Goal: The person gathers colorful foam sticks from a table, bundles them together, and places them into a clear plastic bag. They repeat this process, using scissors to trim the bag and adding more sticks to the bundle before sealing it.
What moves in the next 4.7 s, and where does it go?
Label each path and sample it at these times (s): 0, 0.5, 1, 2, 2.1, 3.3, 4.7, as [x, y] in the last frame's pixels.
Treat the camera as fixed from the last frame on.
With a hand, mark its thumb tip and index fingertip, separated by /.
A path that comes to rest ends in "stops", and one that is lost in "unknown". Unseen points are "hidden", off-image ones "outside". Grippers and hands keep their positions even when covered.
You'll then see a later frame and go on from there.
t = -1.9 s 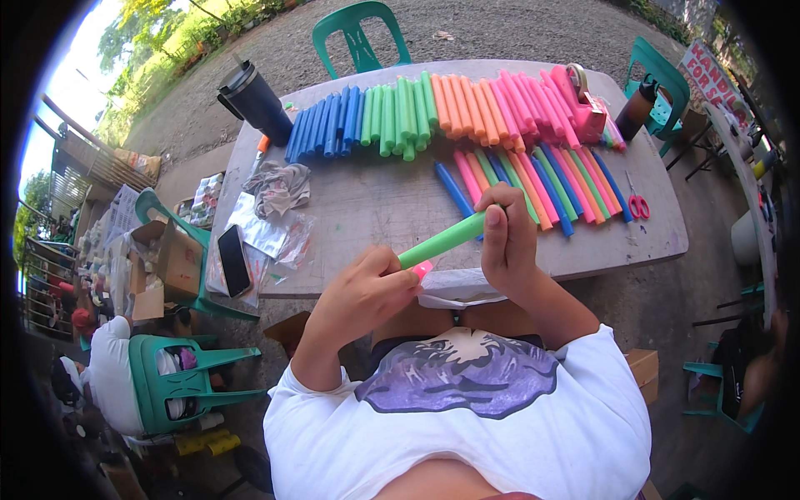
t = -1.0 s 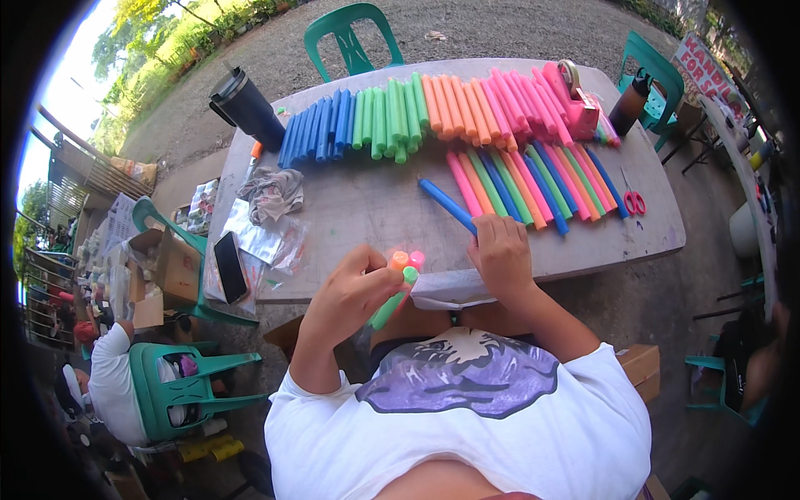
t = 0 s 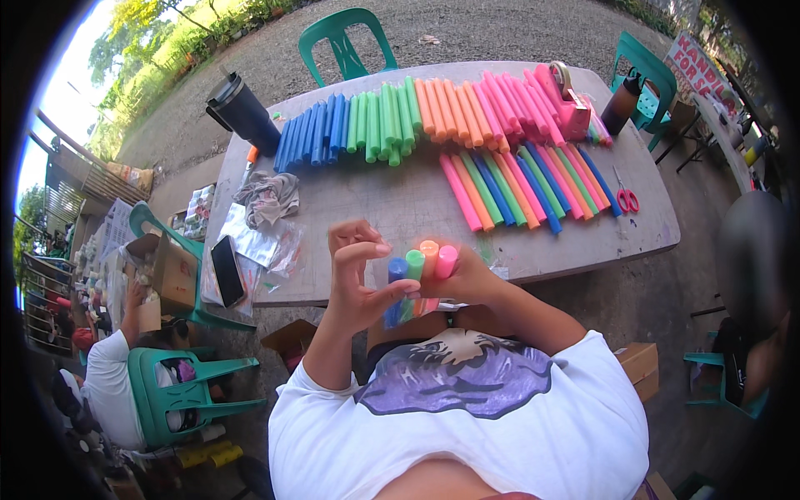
clear plastic bag of colored sticks: [422, 282] [477, 266] [488, 259] [636, 167] [644, 168] [617, 177] [626, 185]
green stick: [411, 280] [463, 263] [458, 259] [635, 161] [643, 163] hidden hidden
blue stick: [396, 285] [455, 259] [454, 249] [640, 155] [648, 155] hidden hidden
pink-handled scissors: [625, 195] [625, 195] [630, 201] hidden hidden [663, 222] [663, 222]
clear plastic bag: hidden hidden hidden hidden hidden [269, 245] [451, 264]
left hand: [418, 273]/[394, 244] [446, 298]/[447, 282] [458, 277]/[461, 264] [376, 225]/[385, 214] [362, 226]/[363, 214] [282, 241]/[272, 236] [357, 258]/[329, 225]
right hand: [413, 296]/[405, 256] [480, 265]/[467, 223] [634, 205]/[638, 195] [658, 182]/[659, 174] [660, 184]/[662, 176] [620, 213]/[613, 199] [471, 239]/[464, 229]

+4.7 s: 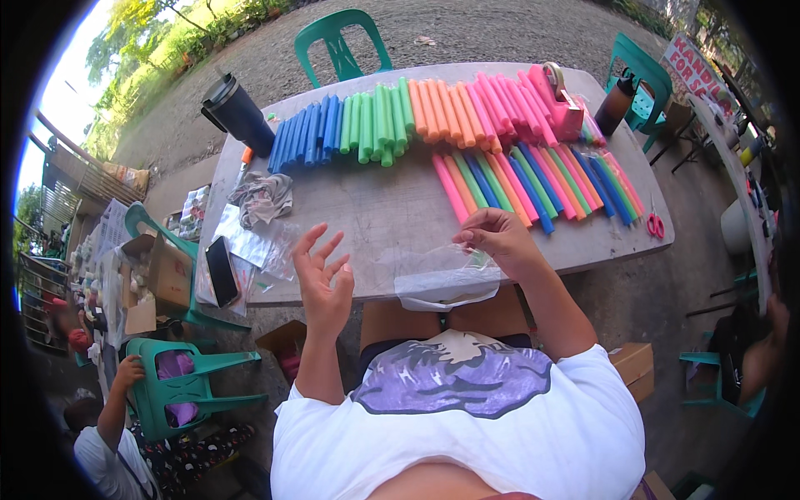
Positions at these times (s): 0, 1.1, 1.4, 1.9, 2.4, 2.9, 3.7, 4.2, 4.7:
clear plastic bag: [440, 265] [413, 299] [406, 307] [418, 299] [415, 281] [418, 277] [430, 280] stops
pink stick: [450, 189] [450, 189] [455, 213] [473, 265] [420, 282] [422, 273] [440, 271] [442, 284] [443, 272]
orange stick: [461, 185] [461, 185] [461, 185] [461, 185] [461, 185] [480, 211] [426, 269] stops
green stick: [471, 181] [471, 181] [471, 181] [471, 181] [471, 181] [471, 181] [467, 197] [481, 253] [423, 300]
left hand: [347, 260]/[319, 227] [411, 305]/[394, 299] [409, 303]/[399, 295] [426, 315]/[419, 305] [418, 311]/[411, 302] [419, 298]/[412, 289] [432, 299]/[430, 287] [430, 304]/[431, 290] [424, 301]/[427, 293]
right hand: [460, 240]/[453, 230] [448, 249]/[454, 223] [466, 253]/[473, 232] [522, 240]/[516, 226] [465, 240]/[472, 214] [508, 214]/[509, 199] [480, 228]/[489, 208] [520, 226]/[511, 218] [494, 229]/[503, 210]

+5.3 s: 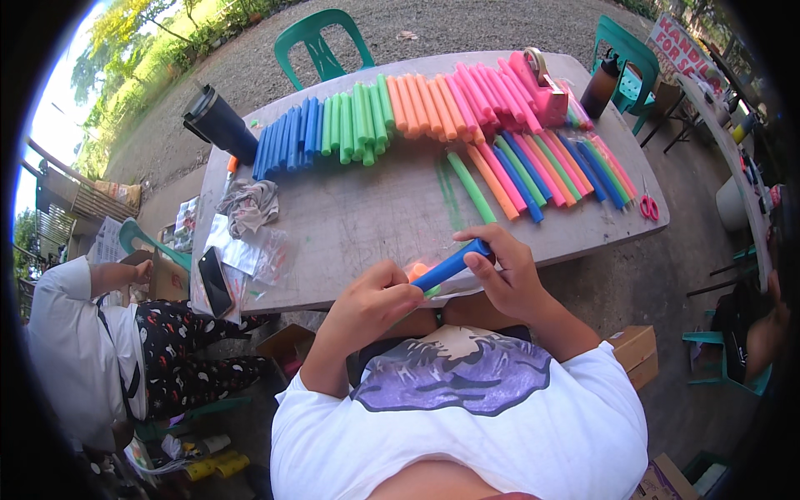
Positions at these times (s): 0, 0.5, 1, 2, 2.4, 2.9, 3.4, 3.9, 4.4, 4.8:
clear plastic bag: [419, 285] [417, 293] [437, 283] [602, 163] stops
pink stick: [437, 281] [445, 291] [472, 273] hidden hidden hidden hidden hidden hidden hidden
orange stick: [418, 270] [429, 280] [454, 275] hidden hidden hidden hidden hidden hidden hidden
blue stick: [450, 266] [401, 287] [414, 287] hidden hidden hidden hidden hidden hidden hidden
clear plastic bag: hidden hidden hidden [272, 242] [272, 241] [383, 253] [439, 284] [416, 302] [407, 315] [408, 314]
left hand: [414, 306]/[419, 299] [410, 310]/[388, 275] [423, 319]/[431, 296] [286, 254]/[274, 245] [284, 253]/[278, 241] [339, 259]/[342, 252] [366, 295]/[363, 252] [407, 305]/[408, 291] [421, 315]/[401, 313] [420, 301]/[408, 294]
right hand: [467, 262]/[465, 229] [419, 324]/[400, 287] [444, 299]/[431, 226] [628, 199]/[620, 183] [634, 198]/[626, 186] [441, 259]/[429, 202] [443, 268]/[440, 262] [432, 298]/[430, 287] [473, 247]/[475, 233] [511, 245]/[514, 214]

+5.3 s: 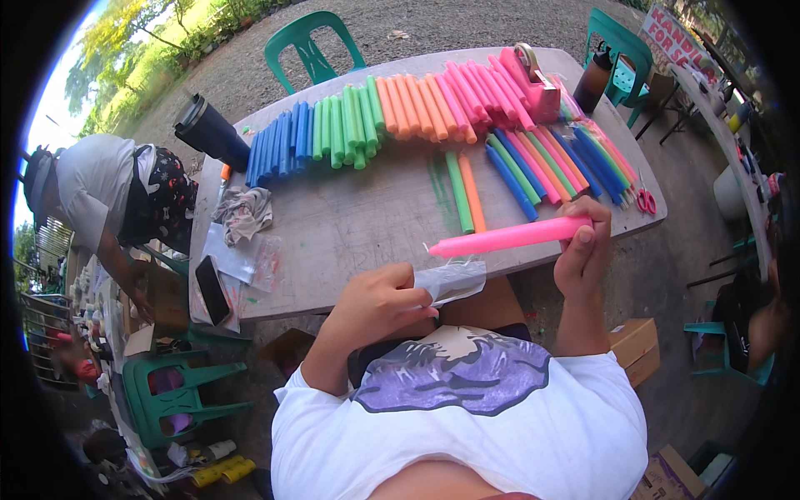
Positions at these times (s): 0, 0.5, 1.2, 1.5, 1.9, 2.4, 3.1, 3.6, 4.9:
clear plastic bag: [422, 300] [423, 292] [426, 295] [431, 293] [416, 289] [425, 296] [426, 290] [432, 293] [490, 267]
pink stick: [510, 236] [432, 291] [429, 301] [428, 293] [420, 282] [436, 298] [439, 286] [447, 286] [499, 286]
orange stick: [472, 192] [472, 192] [479, 270] [440, 303] [421, 296] [420, 300] [418, 285] [430, 288] [500, 278]
green stick: [460, 192] [460, 192] [460, 192] [460, 192] [450, 211] [471, 264] [429, 304] [442, 313] [490, 269]
blue stick: [511, 184] [511, 184] [511, 184] [511, 184] [511, 184] [511, 184] [512, 186] [465, 290] [479, 254]
left hand: [430, 315]/[419, 306] [430, 322]/[416, 313] [435, 329]/[427, 317] [435, 329]/[427, 317] [421, 322]/[417, 308] [425, 321]/[419, 312] [425, 321]/[413, 310] [433, 325]/[421, 314] [418, 279]/[421, 247]
right hand: [580, 226]/[569, 211] [463, 260]/[459, 228] [527, 261]/[525, 238] [448, 281]/[436, 260] [482, 196]/[481, 186] [518, 232]/[511, 226] [527, 213]/[537, 202] [502, 272]/[496, 264] [518, 253]/[518, 229]

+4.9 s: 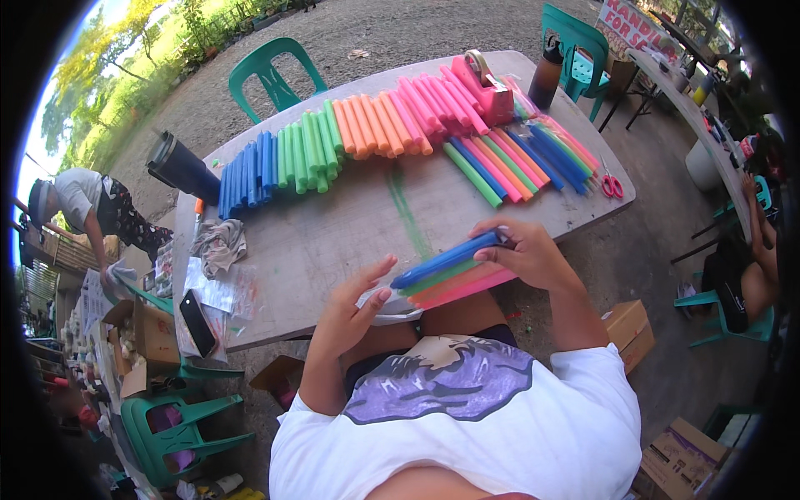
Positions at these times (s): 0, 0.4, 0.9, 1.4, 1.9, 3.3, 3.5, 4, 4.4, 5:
clear plastic bag of colored sticks: hidden hidden hidden hidden [568, 161] [570, 178] [565, 174] [564, 175] [561, 104] [517, 86]
clear plastic bag: [562, 152] [562, 152] [557, 131] [552, 115] [547, 100] [520, 97] [520, 97] [520, 97] [520, 97] hidden
clear plastic bag: [455, 271] [558, 133] [556, 139] [555, 143] [551, 97] [523, 92] [523, 92] [523, 92] [523, 92] hidden
left hand: [387, 291]/[387, 260] [276, 279]/[256, 267] [274, 285]/[254, 276] stops
right hand: [482, 254]/[480, 231] [581, 154]/[584, 140] [563, 169]/[581, 146] [567, 169]/[579, 142] [553, 128]/[574, 116] [559, 180]/[579, 165] [564, 167]/[574, 165] [566, 162]/[573, 151] [563, 90]/[566, 82] [516, 86]/[517, 76]

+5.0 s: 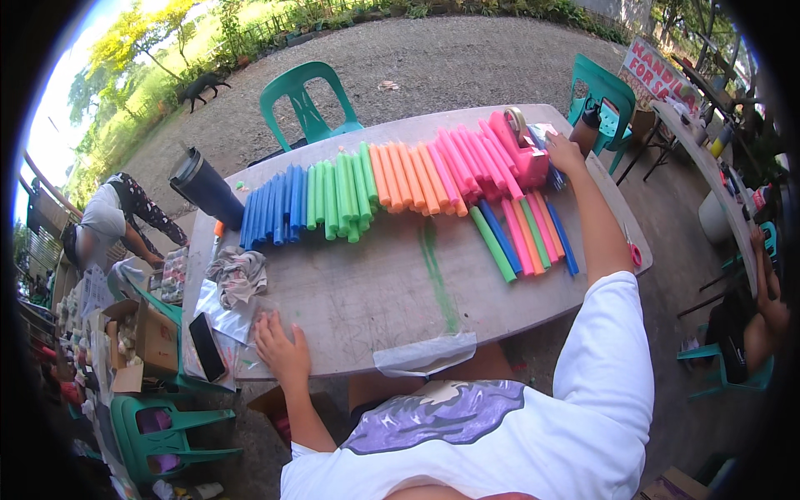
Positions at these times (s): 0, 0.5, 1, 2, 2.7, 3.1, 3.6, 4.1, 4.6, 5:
clear plastic bag: hidden [258, 317] [239, 315] [279, 330] [429, 350] [429, 373] [413, 387] [419, 374] [434, 365] [425, 365]
pink stick: [516, 235] [516, 235] [516, 235] [516, 235] [516, 235] [516, 235] [512, 230] [546, 268] [439, 373] [428, 367]
left hand: [292, 329]/[272, 314] [270, 334]/[261, 321] [248, 322]/[244, 318] [295, 328]/[291, 323] [368, 349]/[357, 326] [419, 369]/[404, 365] [417, 379]/[406, 376] [435, 381]/[428, 373] [436, 397]/[437, 384] [426, 398]/[425, 382]
right hand: [544, 143]/[545, 131] [570, 192]/[573, 177] [527, 258]/[528, 245] [447, 330]/[447, 295] [441, 332]/[440, 330] [438, 361]/[435, 352] [514, 283]/[529, 262] [586, 271]/[591, 258] [473, 325]/[467, 301] [532, 275]/[541, 266]

